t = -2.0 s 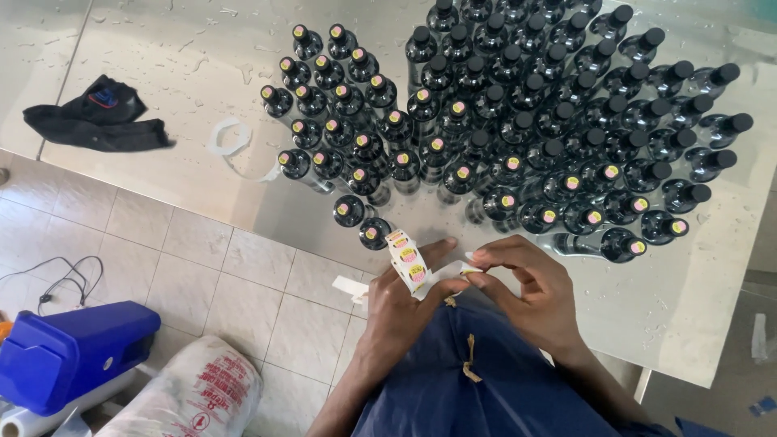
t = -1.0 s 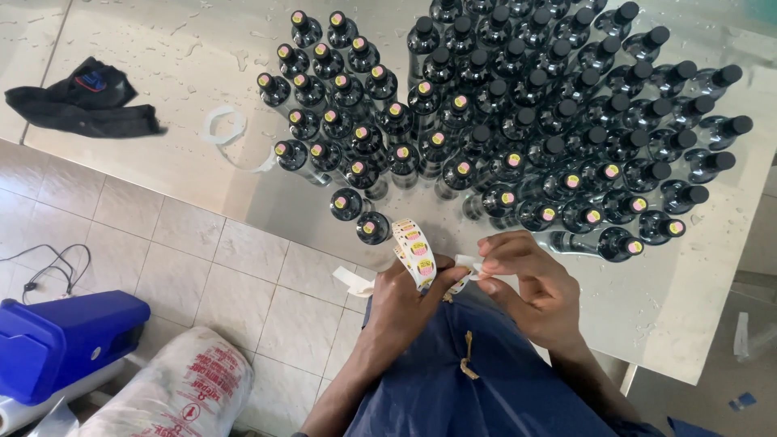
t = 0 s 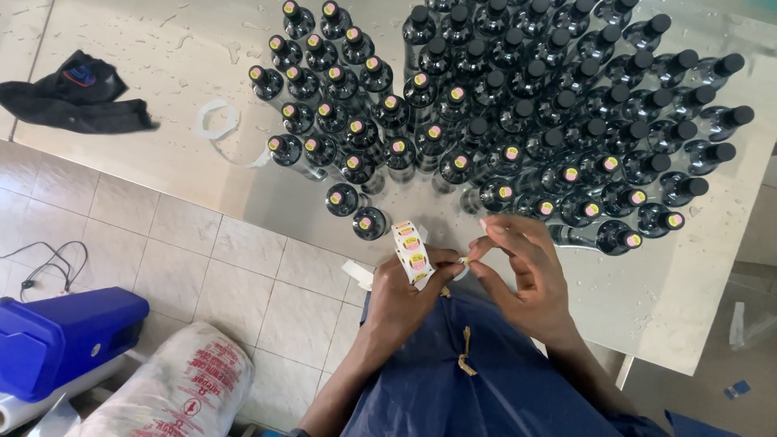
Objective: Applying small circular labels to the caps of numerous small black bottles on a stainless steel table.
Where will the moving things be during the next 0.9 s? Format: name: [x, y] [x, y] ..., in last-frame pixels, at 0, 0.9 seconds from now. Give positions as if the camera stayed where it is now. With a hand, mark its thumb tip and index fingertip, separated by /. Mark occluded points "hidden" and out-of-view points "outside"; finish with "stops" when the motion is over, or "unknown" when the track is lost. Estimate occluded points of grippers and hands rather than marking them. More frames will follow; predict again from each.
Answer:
round pink and yellow sticker: [483, 225] [506, 193]

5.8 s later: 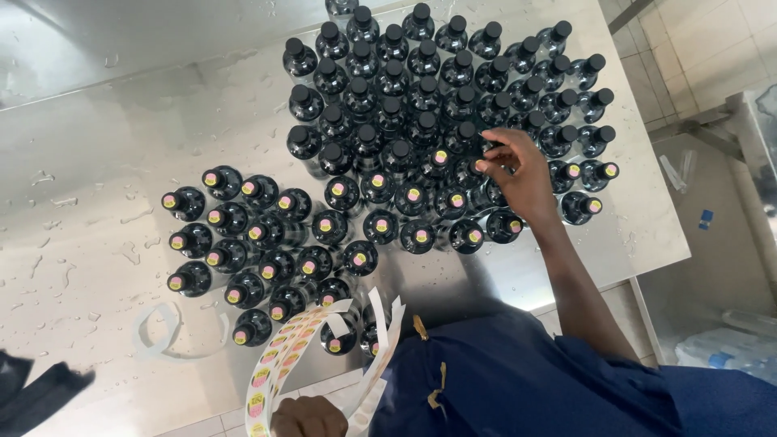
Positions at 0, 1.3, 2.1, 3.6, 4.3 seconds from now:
strip of round labels on white backing: [277, 364] [278, 369] outside outside outside
round pink and yellow sticker: hidden [401, 146] [392, 160] hidden hidden
right hand: [480, 163]/[485, 135] [401, 144]/[401, 144] [393, 174]/[388, 163] outside outside

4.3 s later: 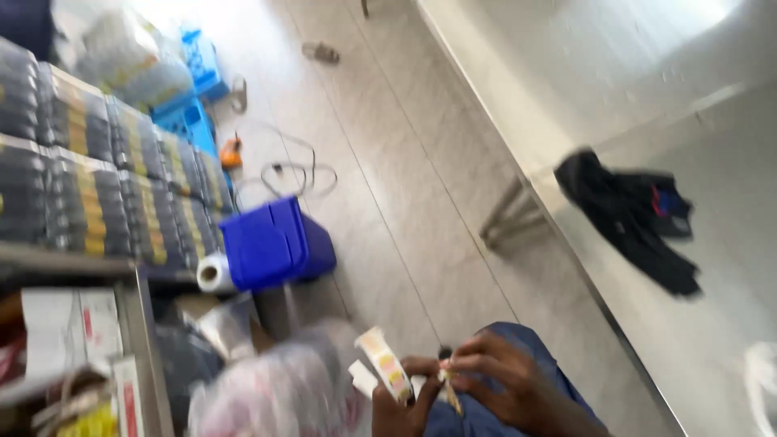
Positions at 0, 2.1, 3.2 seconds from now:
strip of round labels on white backing: [386, 363] outside outside
right hand: [453, 379]/[443, 361] outside outside

